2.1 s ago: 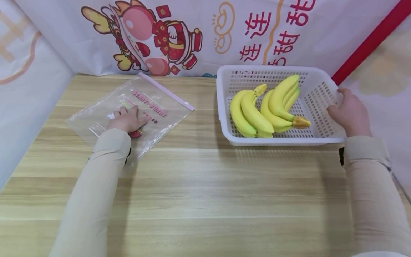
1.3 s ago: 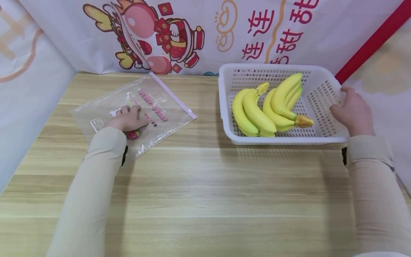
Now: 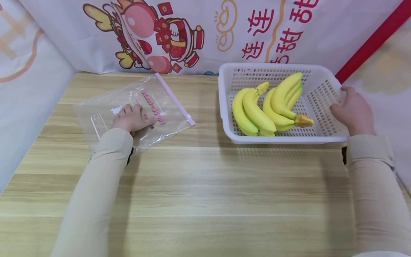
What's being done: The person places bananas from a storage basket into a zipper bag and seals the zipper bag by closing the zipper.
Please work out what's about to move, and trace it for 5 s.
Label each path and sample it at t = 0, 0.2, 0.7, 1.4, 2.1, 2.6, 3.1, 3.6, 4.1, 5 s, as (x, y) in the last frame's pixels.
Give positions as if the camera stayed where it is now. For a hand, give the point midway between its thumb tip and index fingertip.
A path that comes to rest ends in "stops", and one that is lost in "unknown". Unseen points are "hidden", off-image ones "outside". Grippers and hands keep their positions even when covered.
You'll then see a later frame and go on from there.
left hand: (146, 113) (147, 114) (145, 115) (152, 110) (154, 109) (154, 109) (155, 110) (155, 111) (162, 107) (177, 118)

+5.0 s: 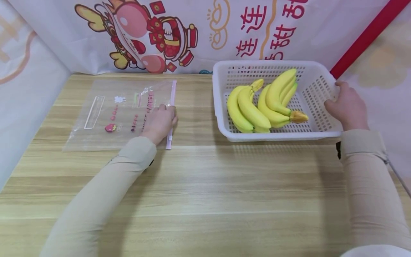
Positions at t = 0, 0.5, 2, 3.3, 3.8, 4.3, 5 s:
clear zipper bag with pink print: (125, 114) (125, 114) (125, 113) (120, 106) (120, 106) (121, 104) (120, 102)
left hand: (173, 117) (173, 111) (168, 111) (157, 103) (156, 100) (154, 98) (152, 96)

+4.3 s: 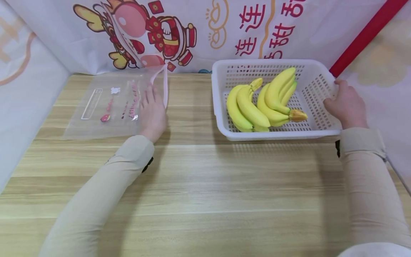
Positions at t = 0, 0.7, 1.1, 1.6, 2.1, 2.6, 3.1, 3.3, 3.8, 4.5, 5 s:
clear zipper bag with pink print: (120, 104) (120, 101) (122, 101) (122, 100) (127, 94) (128, 95) (128, 96) (129, 96) (129, 95) (127, 96) (124, 96)
left hand: (153, 97) (151, 96) (149, 95) (149, 92) (151, 89) (154, 90) (154, 91) (154, 91) (156, 91) (154, 92) (152, 92)
right hand: (330, 90) (330, 90) (330, 90) (330, 90) (329, 91) (326, 88) (300, 79) (281, 83) (266, 91) (264, 96) (264, 100)

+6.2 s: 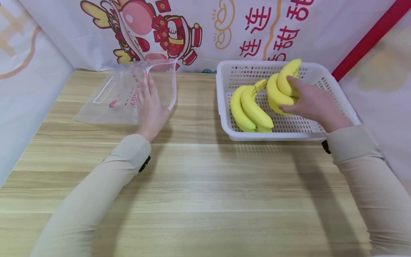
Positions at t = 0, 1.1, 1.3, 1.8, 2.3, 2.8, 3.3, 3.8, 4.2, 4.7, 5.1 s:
banana bunch with brown stem: (284, 89) (254, 57) (241, 60) (213, 72) (200, 80) (192, 81) (190, 88) (187, 88) (188, 87) (188, 91) (189, 94)
right hand: (279, 91) (251, 68) (240, 71) (216, 82) (203, 90) (195, 93) (192, 100) (191, 101) (194, 98) (194, 101) (194, 103)

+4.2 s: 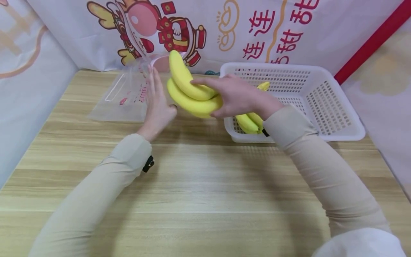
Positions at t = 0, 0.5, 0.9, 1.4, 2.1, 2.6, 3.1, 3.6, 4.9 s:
clear zipper bag with pink print: (138, 89) (136, 89) (136, 88) (138, 89) (143, 90) (145, 90) (148, 91) (150, 90) (151, 92)
banana bunch with brown stem: (192, 89) (192, 92) (193, 95) (192, 96) (193, 93) (193, 92) (192, 90) (187, 87) (182, 90)
left hand: (161, 88) (162, 87) (161, 85) (167, 88) (169, 89) (171, 89) (174, 89) (177, 87) (177, 86)
right hand: (198, 100) (198, 103) (198, 104) (200, 102) (205, 98) (206, 95) (204, 92) (196, 87) (192, 86)

